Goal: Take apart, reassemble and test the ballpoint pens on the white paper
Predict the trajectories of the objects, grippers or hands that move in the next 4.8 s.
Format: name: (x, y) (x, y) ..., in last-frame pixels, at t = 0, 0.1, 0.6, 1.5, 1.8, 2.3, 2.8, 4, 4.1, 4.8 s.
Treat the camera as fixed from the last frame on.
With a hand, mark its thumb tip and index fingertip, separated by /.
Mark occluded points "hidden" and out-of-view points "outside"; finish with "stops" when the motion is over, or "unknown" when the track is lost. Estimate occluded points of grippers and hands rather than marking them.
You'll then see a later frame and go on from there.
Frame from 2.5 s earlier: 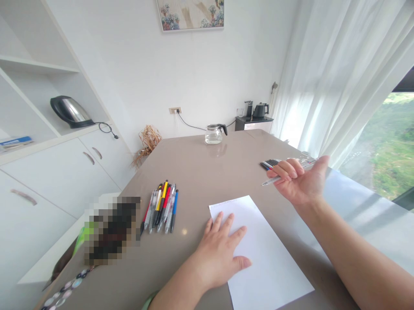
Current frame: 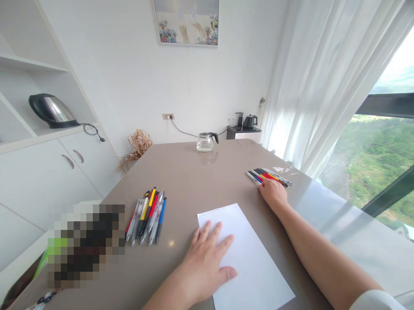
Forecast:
clear pen barrel with clicker: hidden hidden hidden hidden hidden hidden (157, 210) (218, 203) stops
right hand: (261, 185)/(263, 188) (262, 185)/(263, 187) (262, 185)/(264, 186) (252, 186)/(255, 187) (242, 223)/(242, 226) (243, 223)/(242, 225) (243, 223)/(242, 224) (234, 193)/(232, 199) (236, 191)/(234, 196) (233, 196)/(232, 201)

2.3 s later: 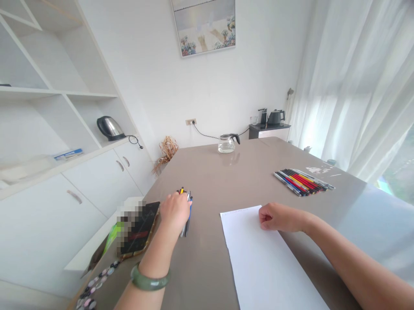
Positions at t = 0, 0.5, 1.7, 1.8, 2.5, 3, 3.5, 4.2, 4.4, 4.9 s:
clear pen barrel with clicker: hidden (185, 207) (240, 204) (241, 203) (239, 205) (238, 205) (263, 190) (310, 187) stops
frosted pen grip and tip: hidden hidden (224, 209) (222, 206) (221, 208) (221, 208) (248, 200) (293, 201) stops
left hand: (191, 203)/(187, 204) (189, 206)/(182, 210) (220, 215)/(222, 212) (219, 213)/(219, 209) (216, 210)/(219, 214) (216, 208)/(218, 215) (242, 244)/(240, 216) unknown
right hand: (268, 227)/(267, 228) (268, 226)/(267, 228) (257, 195)/(255, 201) (259, 193)/(257, 198) (256, 198)/(255, 203) (254, 200)/(254, 206) (278, 178)/(273, 180) (324, 170)/(318, 177) (328, 171)/(318, 178) (323, 173)/(317, 177)

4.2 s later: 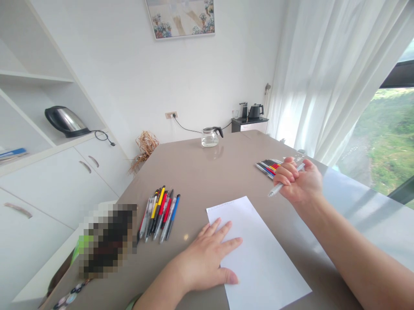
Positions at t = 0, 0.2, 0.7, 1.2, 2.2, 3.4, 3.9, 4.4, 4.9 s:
clear pen barrel with clicker: (289, 176) (288, 176) (288, 176) (276, 177) (224, 200) (218, 202) stops
frosted pen grip and tip: (274, 190) (273, 191) (273, 191) (260, 189) (206, 206) (198, 202) stops
right hand: (302, 158)/(297, 165) (304, 159)/(297, 166) (300, 161)/(296, 165) (289, 161)/(282, 167) (237, 191)/(234, 197) (231, 205)/(228, 209) stops

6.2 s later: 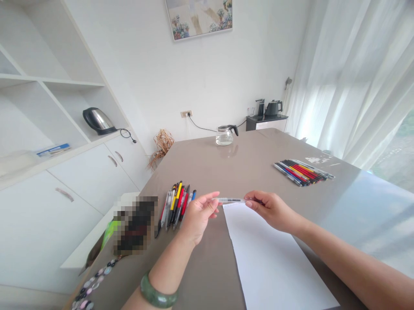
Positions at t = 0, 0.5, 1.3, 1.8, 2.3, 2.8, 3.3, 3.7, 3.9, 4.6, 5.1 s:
clear pen barrel with clicker: (238, 201) (235, 206) (238, 214) (234, 224) (231, 235) (228, 236) (203, 213) (202, 215) (202, 216) (204, 218) (217, 230)
frosted pen grip and tip: (219, 200) (211, 196) (207, 192) (224, 189) (243, 197) (253, 186) (239, 188) (218, 192) (219, 195) (217, 192) (217, 192)
small pen spring: hidden hidden hidden hidden hidden hidden (202, 179) (202, 179) (202, 179) (206, 181) (230, 196)
black ink refill: hidden hidden (225, 204) (230, 205) (235, 207) (240, 208) (203, 188) (202, 188) (202, 187) (206, 189) (227, 202)
left hand: (217, 200)/(218, 194) (219, 199)/(224, 195) (214, 195)/(220, 198) (231, 206)/(236, 205) (240, 216)/(245, 220) (239, 217)/(241, 224) (204, 194)/(208, 194) (203, 194)/(208, 194) (203, 194)/(209, 194) (207, 196)/(212, 197) (226, 207)/(231, 211)
right hand: (250, 202)/(248, 207) (244, 208)/(246, 220) (240, 213)/(238, 224) (236, 223)/(240, 232) (244, 202)/(246, 211) (256, 191)/(253, 198) (240, 191)/(242, 197) (218, 195)/(221, 196) (217, 194)/(221, 196) (221, 184)/(224, 189) (235, 200)/(233, 200)

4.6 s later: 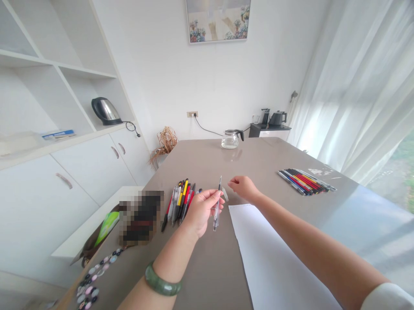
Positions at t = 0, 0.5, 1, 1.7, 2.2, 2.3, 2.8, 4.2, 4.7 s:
clear pen barrel with clicker: (216, 214) (229, 227) (231, 228) (223, 219) (222, 220) (222, 220) (222, 219) (234, 231) (227, 226)
small pen spring: (221, 179) (242, 196) (248, 195) (236, 192) stops
black ink refill: (219, 187) (241, 201) (246, 202) (230, 190) (230, 191) (230, 191) (229, 191) (249, 201) (255, 189)
left hand: (221, 194)/(224, 196) (239, 206)/(242, 211) (243, 208)/(243, 212) (231, 198)/(233, 200) (230, 199)/(232, 201) (230, 199)/(232, 201) (230, 199)/(233, 202) (245, 208)/(247, 215) (236, 203)/(238, 207)
right hand: (229, 185)/(232, 190) (248, 200)/(244, 201) (254, 192)/(251, 197) (237, 194)/(240, 196) (239, 193)/(242, 198) (239, 193)/(242, 198) (239, 194)/(242, 198) (252, 198)/(251, 204) (254, 180)/(259, 185)

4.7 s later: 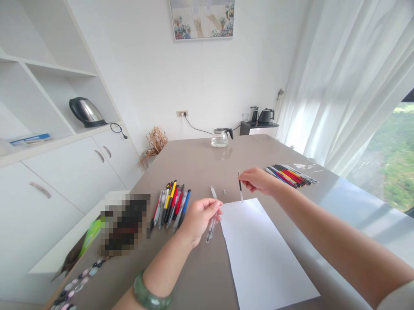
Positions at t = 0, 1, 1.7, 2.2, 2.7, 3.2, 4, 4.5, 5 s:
clear pen barrel with clicker: (212, 226) (209, 225) (210, 224) (210, 225) (220, 213) (222, 212) (219, 213) (217, 207) (223, 203)
black ink refill: (241, 188) (234, 193) (234, 194) (235, 192) (236, 189) stops
left hand: (220, 203)/(223, 207) (217, 201)/(220, 204) (217, 202)/(221, 204) (217, 201)/(217, 194) (213, 197)/(223, 201) (223, 205)/(228, 213) (221, 213)/(226, 211) (220, 210)/(218, 209) (220, 209)/(220, 211)
right hand: (240, 179)/(245, 183) (232, 189)/(236, 191) (229, 188)/(235, 190) (226, 192)/(225, 194) (235, 200)/(232, 203) (235, 202)/(234, 205) (231, 208)/(227, 211) (231, 207)/(228, 210) (233, 203)/(231, 206)

